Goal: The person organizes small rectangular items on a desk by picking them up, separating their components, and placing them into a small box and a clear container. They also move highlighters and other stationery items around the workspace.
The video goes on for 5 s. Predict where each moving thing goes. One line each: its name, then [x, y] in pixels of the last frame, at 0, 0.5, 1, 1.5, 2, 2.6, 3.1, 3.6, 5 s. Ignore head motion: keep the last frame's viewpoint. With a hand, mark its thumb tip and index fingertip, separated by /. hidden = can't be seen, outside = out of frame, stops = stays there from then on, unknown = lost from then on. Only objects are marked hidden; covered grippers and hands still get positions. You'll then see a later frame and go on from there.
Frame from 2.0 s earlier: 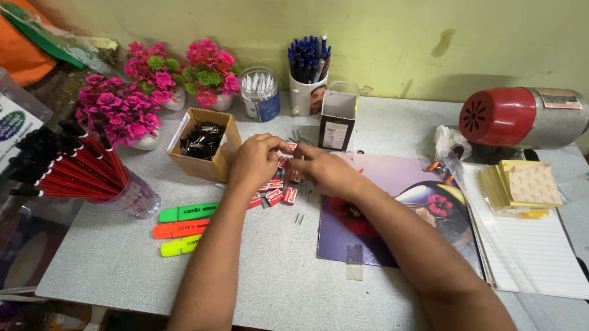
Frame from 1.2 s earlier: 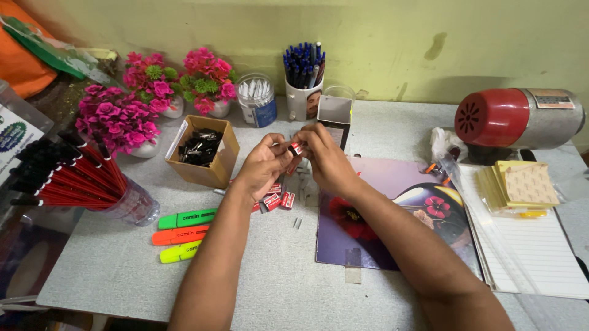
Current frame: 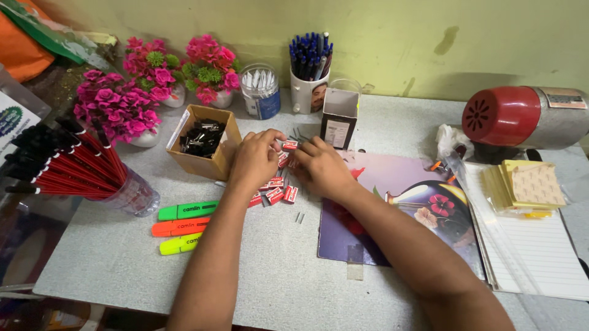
red-and-white wrapped sharpener: [290, 145] [290, 145] [290, 145] [290, 145] [290, 145] [291, 148] [304, 141] [301, 147] hidden
left hand: [270, 152]/[283, 140] [298, 155]/[295, 133] [298, 154]/[295, 128] [295, 153]/[293, 132] [270, 140]/[279, 132] [291, 155]/[293, 138] [302, 158]/[305, 123] [299, 154]/[305, 133] [260, 157]/[273, 138]
right hand: [295, 172]/[293, 157] [305, 155]/[299, 130] [301, 147]/[294, 139] [300, 145]/[294, 135] [341, 110]/[352, 84] [312, 153]/[303, 144] [306, 142]/[301, 137] [304, 149]/[299, 146] [291, 177]/[278, 160]

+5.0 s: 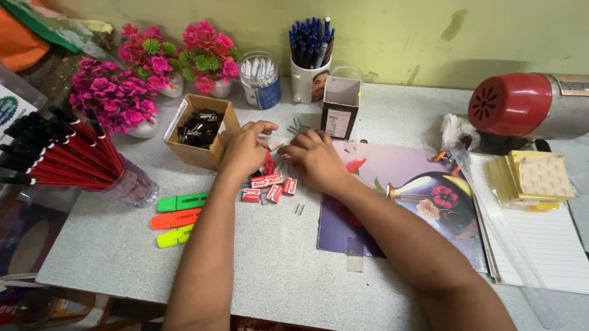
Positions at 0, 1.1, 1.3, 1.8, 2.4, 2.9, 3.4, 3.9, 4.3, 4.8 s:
small black open carton: [341, 108] [341, 108] [341, 108] [315, 93] [252, 106] [252, 106] [252, 106] [252, 100] [267, 105] [263, 107]
blue sharpener in red wrapper: hidden [324, 106] [342, 92] hidden hidden hidden hidden hidden hidden hidden
small white eraser: [275, 144] [275, 144] [275, 144] hidden hidden [280, 145] [315, 114] [352, 81] hidden hidden
left hand: [262, 148]/[275, 129] [283, 123]/[275, 106] [275, 116]/[272, 106] [270, 153]/[271, 145] [272, 152]/[274, 150] [272, 144]/[267, 148] [274, 120]/[276, 118] [258, 120]/[259, 100] [261, 120]/[267, 102] [244, 131]/[250, 128]
right hand: [293, 169]/[280, 151] [328, 116]/[328, 102] [342, 101]/[350, 95] [324, 109]/[330, 103] [286, 119]/[280, 95] [304, 145]/[293, 134] [290, 156]/[280, 139] [349, 80]/[348, 72] [314, 134]/[296, 126] [306, 146]/[299, 140]

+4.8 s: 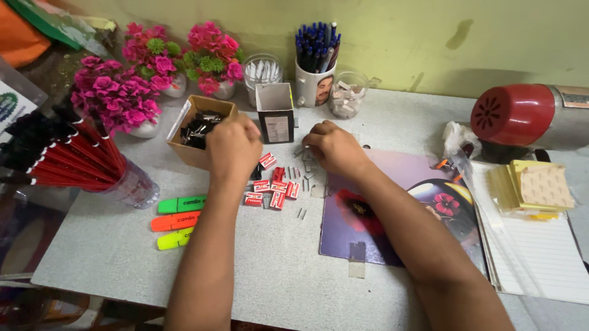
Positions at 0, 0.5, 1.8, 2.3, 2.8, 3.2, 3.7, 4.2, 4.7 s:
red-and-white wrapped sharpener: [268, 161] [288, 152] hidden hidden hidden hidden hidden hidden hidden
red plastic sharpener: [279, 174] [279, 174] [277, 174] [296, 141] [268, 107] hidden hidden hidden hidden
black plastic sharpener: [257, 172] [257, 172] [257, 172] [257, 172] [269, 159] [280, 149] [293, 136] [293, 135] [286, 132]
left hand: [250, 134]/[256, 132] [288, 153]/[284, 151] [260, 116]/[264, 110] [291, 147]/[296, 132] [273, 114]/[263, 112] [261, 109]/[256, 106] [285, 138]/[291, 122] [291, 148]/[294, 113] [290, 142]/[284, 121]
right hand: [312, 150]/[305, 145] [299, 160]/[285, 145] [287, 179]/[274, 171] [308, 130]/[303, 132] [286, 146]/[281, 146] [278, 190]/[258, 183] [300, 132]/[297, 123] [303, 133]/[297, 117] [299, 136]/[296, 121]

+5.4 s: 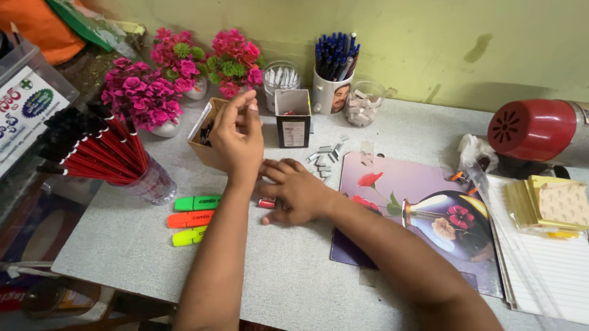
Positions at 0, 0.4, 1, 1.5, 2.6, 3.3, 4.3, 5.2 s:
brown cardboard box of binder clips: [207, 134] [207, 134] [229, 124] [221, 135] stops
red-and-white wrapped sharpener: hidden hidden hidden [291, 156] [301, 140] [304, 106] hidden hidden
red-and-white wrapped sharpener: hidden hidden hidden hidden hidden hidden [290, 149] [293, 132]
left hand: [254, 105]/[251, 92] [274, 117]/[279, 109] [245, 148]/[244, 129] [233, 187]/[237, 189] [303, 150]/[295, 127] [292, 146]/[277, 109] [274, 138]/[274, 129] [288, 134]/[291, 127]
right hand: [268, 219]/[257, 191] [296, 179]/[287, 165] [309, 131]/[314, 113] [311, 128]/[319, 100] [314, 135]/[307, 131] [309, 116]/[312, 105] [295, 159]/[295, 144] [299, 143]/[303, 134]

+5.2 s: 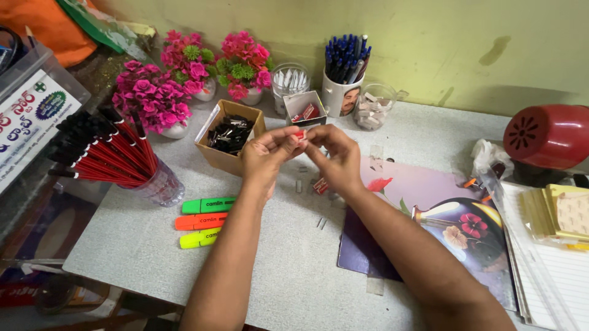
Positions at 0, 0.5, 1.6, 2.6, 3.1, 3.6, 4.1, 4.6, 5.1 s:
small black open carton: [305, 111] [305, 111] [305, 111] [296, 122] [298, 115] [298, 115] [291, 122] stops
red-and-white wrapped sharpener: [299, 135] [305, 146] hidden hidden hidden hidden hidden hidden hidden
red-and-white wrapped sharpener: [320, 186] [320, 186] [320, 186] [320, 183] [316, 148] [304, 131] hidden hidden hidden
red-and-white wrapped sharpener: hidden [326, 174] [326, 174] [326, 174] [326, 174] [326, 174] [325, 176] [321, 148] [313, 134]
left hand: [293, 137]/[296, 129] [305, 154]/[310, 132] [321, 146]/[280, 92] [311, 134]/[258, 100] [315, 164]/[313, 133] [312, 143]/[294, 122] [305, 129]/[273, 96] [306, 155]/[318, 134] [310, 141]/[308, 122]
right hand: [304, 146]/[309, 137] [318, 148]/[318, 119] [334, 170]/[326, 162] [325, 197]/[310, 184] [323, 150]/[310, 136] [324, 143]/[314, 125] [330, 170]/[318, 158] [326, 157]/[317, 132] [318, 143]/[326, 112]

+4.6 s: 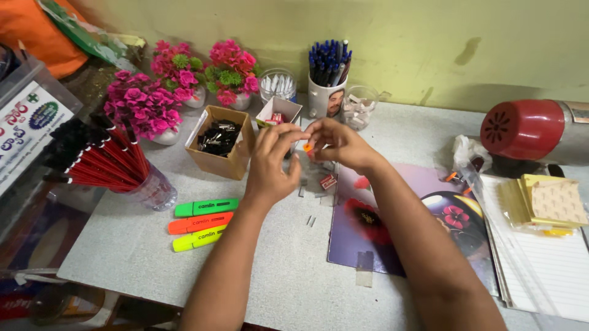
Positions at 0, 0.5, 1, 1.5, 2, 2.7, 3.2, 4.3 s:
red-and-white wrapped sharpener: [309, 148] [300, 134] [295, 129] [271, 117] hidden hidden hidden hidden
red-and-white wrapped sharpener: [328, 182] [328, 182] [328, 182] [328, 182] [325, 183] [310, 150] [301, 126] hidden
left hand: [295, 155]/[305, 135] [298, 142]/[296, 124] [292, 138]/[290, 120] [279, 127]/[265, 116] [297, 137]/[265, 106] [309, 161]/[304, 135] [307, 152]/[279, 115] [285, 173]/[295, 163]
right hand: [315, 157]/[306, 134] [306, 144]/[312, 114] [300, 140]/[308, 128] [305, 134]/[305, 123] [334, 193]/[321, 183] [316, 154]/[306, 142] [304, 129]/[310, 111] [344, 127]/[332, 116]

